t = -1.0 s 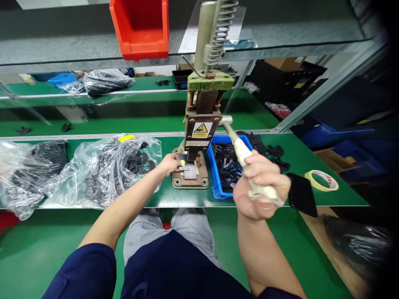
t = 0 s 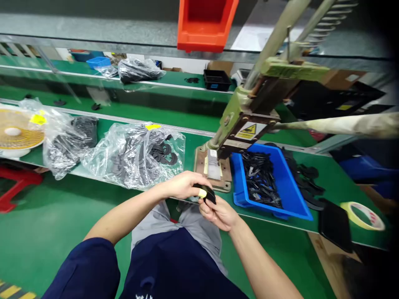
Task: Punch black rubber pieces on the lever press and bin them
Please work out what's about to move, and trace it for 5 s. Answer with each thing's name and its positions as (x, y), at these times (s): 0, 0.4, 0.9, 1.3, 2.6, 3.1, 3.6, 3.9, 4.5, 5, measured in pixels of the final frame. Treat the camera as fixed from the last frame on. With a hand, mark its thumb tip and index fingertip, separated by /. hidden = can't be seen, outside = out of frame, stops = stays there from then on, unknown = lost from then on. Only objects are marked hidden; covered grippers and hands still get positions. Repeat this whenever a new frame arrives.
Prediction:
curved black rubber piece: (206, 194) (209, 193) (201, 173) (188, 163) (130, 110) stops
small black plastic strip: hidden hidden hidden hidden hidden hidden hidden (266, 177) (218, 206) (215, 205)
left hand: (206, 193)/(211, 193) (206, 193)/(213, 189) (188, 177)/(194, 177) (177, 174)/(184, 173) (154, 116)/(151, 115) (179, 171)/(180, 171) (178, 171)/(179, 171) (180, 169)/(179, 168) (212, 207)/(217, 204) (204, 206)/(211, 208)
right hand: (205, 199)/(199, 202) (204, 199)/(197, 203) (198, 187)/(193, 191) (194, 193)/(192, 197) (195, 192)/(192, 195) (260, 182)/(257, 180) (255, 175)/(257, 173) (265, 176)/(261, 184) (222, 202)/(216, 212) (218, 202)/(211, 211)

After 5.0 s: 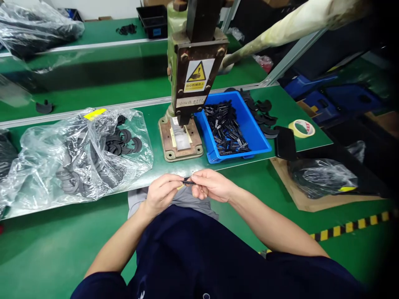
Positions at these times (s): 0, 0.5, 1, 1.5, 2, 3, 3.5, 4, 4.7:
tape-wrapped press lever: (293, 27) (293, 27) (293, 27) (293, 27) (293, 27) hidden (240, 113) stops
small black plastic strip: (188, 180) (189, 180) (192, 175) (194, 174) (184, 161) (177, 133) (176, 134) hidden hidden
curved black rubber piece: hidden hidden hidden hidden hidden hidden hidden (122, 135) (145, 141)
left hand: (178, 186)/(184, 186) (177, 179)/(183, 174) (188, 182)/(189, 179) (185, 180)/(190, 176) (179, 164)/(182, 162) (169, 137)/(177, 135) (166, 141)/(174, 136) (136, 147)/(132, 147) (139, 147)/(140, 144)
right hand: (190, 176)/(187, 186) (191, 179)/(185, 180) (194, 179)/(192, 175) (193, 179)/(195, 174) (195, 173)/(188, 169) unknown

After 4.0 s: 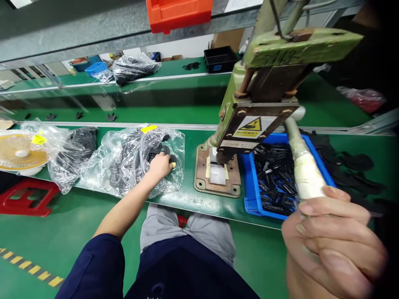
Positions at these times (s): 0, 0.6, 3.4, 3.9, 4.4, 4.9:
curved black rubber piece: (165, 153) (182, 164) (209, 165) (210, 162) (212, 163) (206, 165)

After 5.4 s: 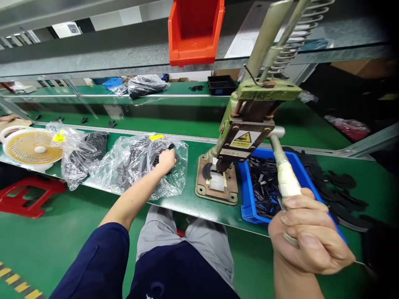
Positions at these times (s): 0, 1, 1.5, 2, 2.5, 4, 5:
tape-wrapped press lever: (287, 179) (291, 179) (296, 179) hidden hidden outside outside
curved black rubber piece: (207, 170) (207, 170) (207, 170) (212, 175) hidden (206, 212) (199, 213)
curved black rubber piece: (173, 150) (207, 163) (214, 164) (213, 165) hidden hidden hidden
left hand: (173, 159)/(174, 156) (207, 166)/(204, 160) (214, 171)/(212, 165) (213, 172)/(213, 166) unknown

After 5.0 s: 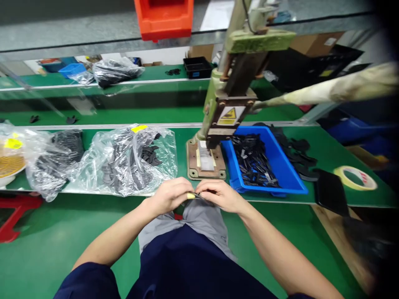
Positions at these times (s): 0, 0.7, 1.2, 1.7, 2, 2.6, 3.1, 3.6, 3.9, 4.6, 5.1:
curved black rubber piece: (196, 194) (114, 119) (109, 118) (104, 117) stops
small black plastic strip: hidden hidden hidden hidden hidden hidden (222, 183) (210, 200) (209, 200) (210, 199) (212, 192)
left hand: (189, 193)/(195, 193) (117, 119)/(115, 120) unknown

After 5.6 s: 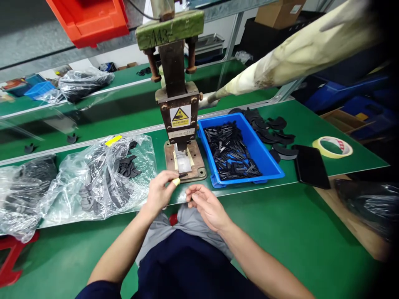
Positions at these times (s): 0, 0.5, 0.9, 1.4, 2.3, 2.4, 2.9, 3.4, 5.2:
tape-wrapped press lever: (287, 60) (287, 60) (287, 60) (221, 143) (224, 144) (224, 144) (225, 143) stops
small black plastic strip: (183, 175) (179, 154) (180, 154) (179, 156) hidden hidden hidden hidden hidden
curved black rubber piece: hidden hidden hidden hidden (132, 160) (133, 159) (135, 156) (161, 154) (173, 157)
left hand: (178, 180)/(180, 180) (172, 157)/(179, 157) (170, 161)/(180, 157) (171, 162)/(181, 157) (133, 162)/(132, 160) (133, 162)/(133, 159) (135, 149)/(131, 149) (164, 155)/(159, 148) (176, 160)/(174, 154)
right hand: (192, 195)/(190, 192) (203, 201)/(200, 203) (318, 125)/(288, 99) (227, 183)/(234, 182) (224, 181)/(235, 187) (224, 182)/(234, 188) (223, 181)/(235, 185) (225, 179)/(234, 184) (222, 183)/(235, 187)

